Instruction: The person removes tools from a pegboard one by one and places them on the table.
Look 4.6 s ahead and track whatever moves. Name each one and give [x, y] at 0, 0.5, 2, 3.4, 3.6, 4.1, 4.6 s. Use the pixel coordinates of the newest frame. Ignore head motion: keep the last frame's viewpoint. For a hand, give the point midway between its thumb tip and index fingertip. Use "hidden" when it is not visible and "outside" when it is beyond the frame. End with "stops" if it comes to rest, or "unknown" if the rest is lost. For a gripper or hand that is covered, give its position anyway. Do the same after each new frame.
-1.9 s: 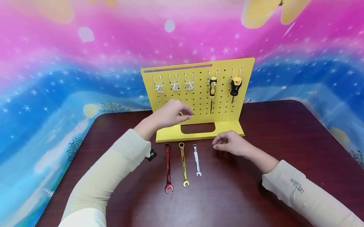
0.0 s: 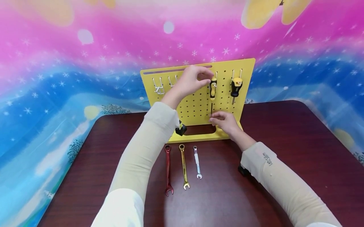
long yellow and black screwdriver: [213, 96] [213, 98] [215, 103] [217, 109] [217, 113] [216, 122] [215, 132]
left hand: [215, 78] [217, 80] [220, 83] [221, 87] [221, 90] [218, 101] [217, 111]
right hand: [212, 118] [213, 119] [216, 128] [218, 138] [219, 141] [220, 152] [222, 161]

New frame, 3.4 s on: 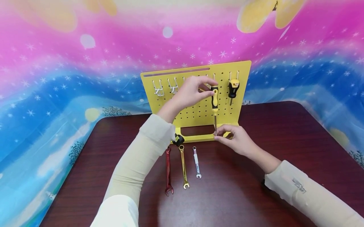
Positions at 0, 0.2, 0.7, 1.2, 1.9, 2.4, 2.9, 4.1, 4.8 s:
long yellow and black screwdriver: [215, 110] [215, 113] [214, 122] [214, 132] [213, 145] [213, 156] [213, 162] [215, 164] [214, 164]
left hand: [218, 89] [218, 92] [216, 102] [215, 112] [213, 126] [212, 137] [212, 143] [213, 145] [210, 135]
right hand: [217, 138] [217, 141] [218, 152] [220, 161] [222, 173] [223, 182] [224, 187] [224, 188] [223, 175]

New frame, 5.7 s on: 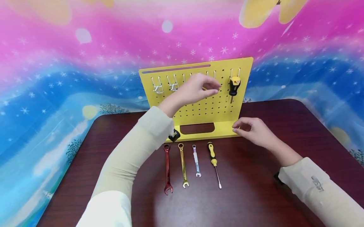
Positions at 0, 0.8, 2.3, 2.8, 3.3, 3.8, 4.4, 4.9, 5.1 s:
stubby black and yellow screwdriver: [234, 89] [234, 89] [234, 90] [235, 91] [237, 92] [237, 93] [238, 94] [240, 98] [241, 101]
left hand: [222, 89] [234, 74] [241, 80] [242, 81] [243, 82] [244, 83] [245, 84] [248, 87] [248, 90]
right hand: [236, 130] [237, 109] [232, 105] [234, 106] [236, 108] [236, 109] [236, 111] [239, 116] [240, 119]

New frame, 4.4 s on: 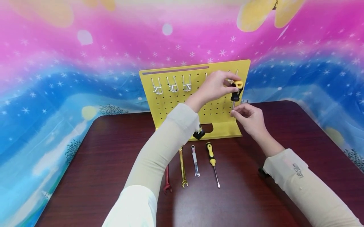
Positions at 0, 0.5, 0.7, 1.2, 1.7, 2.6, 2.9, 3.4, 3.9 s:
stubby black and yellow screwdriver: [236, 95] [238, 99] [239, 102] [235, 111] [233, 121] [230, 140] [229, 145] [227, 151] [226, 153]
left hand: [243, 85] [245, 89] [245, 92] [241, 100] [237, 110] [233, 131] [231, 135] [228, 142] [227, 144]
right hand: [234, 111] [236, 116] [237, 119] [236, 128] [235, 139] [235, 159] [235, 163] [233, 169] [232, 171]

